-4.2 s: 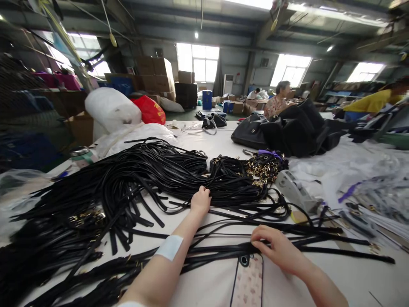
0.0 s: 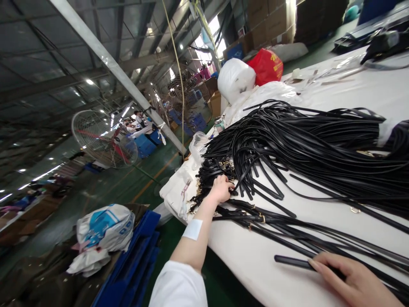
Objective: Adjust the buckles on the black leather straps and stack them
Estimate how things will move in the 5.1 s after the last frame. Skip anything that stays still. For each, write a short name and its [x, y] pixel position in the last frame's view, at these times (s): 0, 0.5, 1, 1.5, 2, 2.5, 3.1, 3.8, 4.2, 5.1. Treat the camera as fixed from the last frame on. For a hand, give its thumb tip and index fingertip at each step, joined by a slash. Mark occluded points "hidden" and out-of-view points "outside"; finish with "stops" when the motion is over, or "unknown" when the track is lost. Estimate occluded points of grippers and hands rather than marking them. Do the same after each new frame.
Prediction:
long black leather strap: [313, 265] [319, 262] [346, 249] [349, 252] outside outside outside outside outside hidden
short black strap with gold buckle: hidden [218, 171] [283, 222] [298, 249] [274, 257] [280, 259] [279, 260] [280, 257] [287, 263] [404, 294]
left hand: [228, 192]/[233, 189] [221, 173]/[221, 172] [295, 216]/[291, 224] [318, 227]/[320, 241] [359, 255]/[365, 270] [385, 271]/[379, 277] [371, 267]/[372, 257] [372, 264]/[371, 255] [390, 279]/[399, 273] outside
right hand: [312, 265]/[314, 275] [315, 259]/[319, 272] [343, 241]/[339, 255] [342, 242]/[340, 256] [368, 256]/[342, 243] outside outside outside outside outside

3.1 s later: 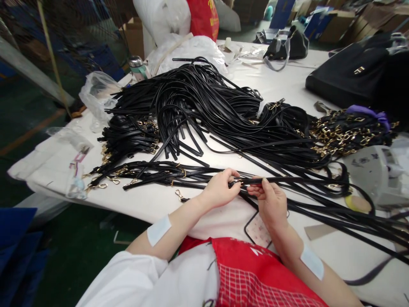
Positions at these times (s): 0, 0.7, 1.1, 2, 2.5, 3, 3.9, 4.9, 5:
long black leather strap: [294, 181] [292, 179] [295, 186] [299, 196] [296, 193] [289, 186] [281, 176] [256, 230] [256, 231]
short black strap with gold buckle: [190, 200] [191, 198] [196, 200] [246, 191] [202, 204] [242, 192] [202, 201] [250, 188] [250, 188]
left hand: [238, 185]/[239, 179] [239, 183]/[239, 179] [243, 187]/[247, 183] [249, 198]/[258, 188] [253, 197]/[254, 190] [258, 197]/[253, 191] [253, 193]/[247, 192] [264, 197]/[255, 192] [262, 195]/[257, 192]
right hand: [263, 179]/[255, 181] [260, 179]/[256, 178] [255, 185]/[252, 184] [265, 189]/[260, 186] [266, 189]/[261, 185] [293, 191]/[274, 176] [256, 193]/[253, 178] [256, 197]/[246, 179] [257, 196]/[246, 179]

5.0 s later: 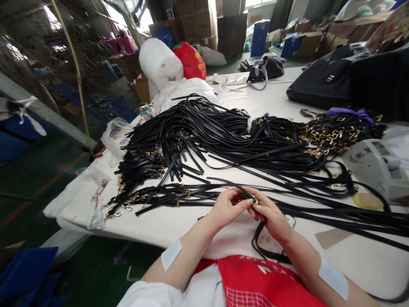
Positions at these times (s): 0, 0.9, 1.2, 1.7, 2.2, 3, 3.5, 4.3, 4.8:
long black leather strap: [257, 239] [267, 236] [265, 236] [263, 237] [263, 238] [265, 236] [259, 235] [299, 179] [295, 185]
short black strap with gold buckle: [246, 198] [242, 199] [244, 201] [230, 205] [236, 201] [254, 195] [255, 201] [274, 202] [270, 222]
small black keeper loop: hidden hidden [233, 243] [227, 246] [226, 212] hidden hidden hidden hidden
left hand: [255, 202]/[253, 201] [230, 185]/[232, 187] [242, 187]/[243, 193] [225, 255]/[233, 249] [233, 215]/[234, 219] [253, 199]/[253, 201] [258, 205]/[259, 205] [267, 211]/[269, 217] [276, 201]/[263, 211]
right hand: [253, 205]/[243, 190] [256, 196]/[249, 190] [255, 197]/[250, 195] [253, 198]/[251, 197] [252, 199]/[248, 195] [255, 197]/[249, 187] [258, 199]/[249, 195] [278, 193]/[267, 196] [273, 198]/[261, 190]

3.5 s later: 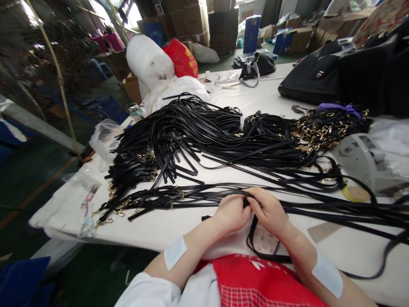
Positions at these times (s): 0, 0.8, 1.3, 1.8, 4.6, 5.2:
long black leather strap: [252, 235] [290, 177] [286, 183] [281, 176] hidden [237, 197]
short black strap with gold buckle: [245, 202] [262, 203] [251, 221] [256, 207] [93, 184] [99, 181]
left hand: [251, 205]/[253, 204] [260, 210]/[261, 216] [267, 200]/[255, 210] [267, 208]/[269, 218] [75, 155]/[76, 157] [219, 196]/[223, 208]
right hand: [250, 199]/[242, 194] [269, 191]/[259, 195] [265, 197]/[253, 190] [270, 189]/[261, 192] unknown

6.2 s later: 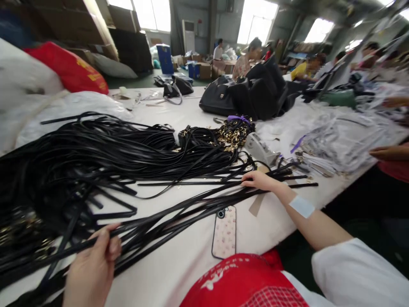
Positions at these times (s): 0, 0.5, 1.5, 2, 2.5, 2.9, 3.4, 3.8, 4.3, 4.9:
long black leather strap: [204, 196] [208, 197] [152, 237] [165, 223] [176, 212] [168, 226] [164, 223] [164, 224] [168, 226] [208, 197]
short black strap with gold buckle: hidden hidden hidden hidden outside [95, 270] [114, 251] [121, 248] [129, 240] [178, 217]
left hand: [111, 229]/[116, 229] [90, 248]/[104, 243] [106, 240]/[120, 228] [18, 247]/[37, 240] outside [93, 234]/[112, 236] [109, 233]/[133, 219] [119, 232]/[137, 215] [147, 226]/[155, 218] [184, 214]/[182, 219]
right hand: [241, 185]/[242, 186] [237, 184]/[243, 187] [152, 240]/[157, 242] unknown

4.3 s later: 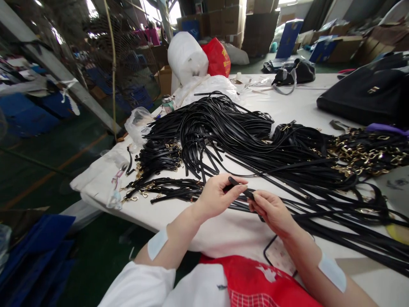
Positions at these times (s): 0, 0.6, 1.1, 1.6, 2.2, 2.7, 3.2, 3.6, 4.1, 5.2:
long black leather strap: [253, 198] [310, 203] [316, 195] [316, 198] [309, 211] [317, 208] [314, 210] [309, 209] [310, 204] [298, 197]
short black strap with gold buckle: [229, 187] [259, 197] [254, 197] [253, 197] [255, 200] [252, 202] [256, 204] [258, 207] [255, 204] [258, 205]
left hand: [245, 186]/[247, 185] [268, 199]/[261, 201] [259, 198]/[260, 204] [261, 198]/[260, 203] [262, 201]/[259, 202] [266, 209]/[261, 201] [269, 211]/[269, 204] [270, 213]/[270, 206] [265, 212]/[264, 204] [269, 213]/[267, 204]
right hand: [253, 194]/[248, 203] [292, 198]/[275, 189] [290, 190]/[280, 189] [288, 191]/[278, 191] [276, 201]/[270, 195] [278, 193]/[273, 203] [268, 200]/[268, 211] [271, 203]/[267, 213] [267, 206]/[264, 210] [270, 207]/[271, 210]

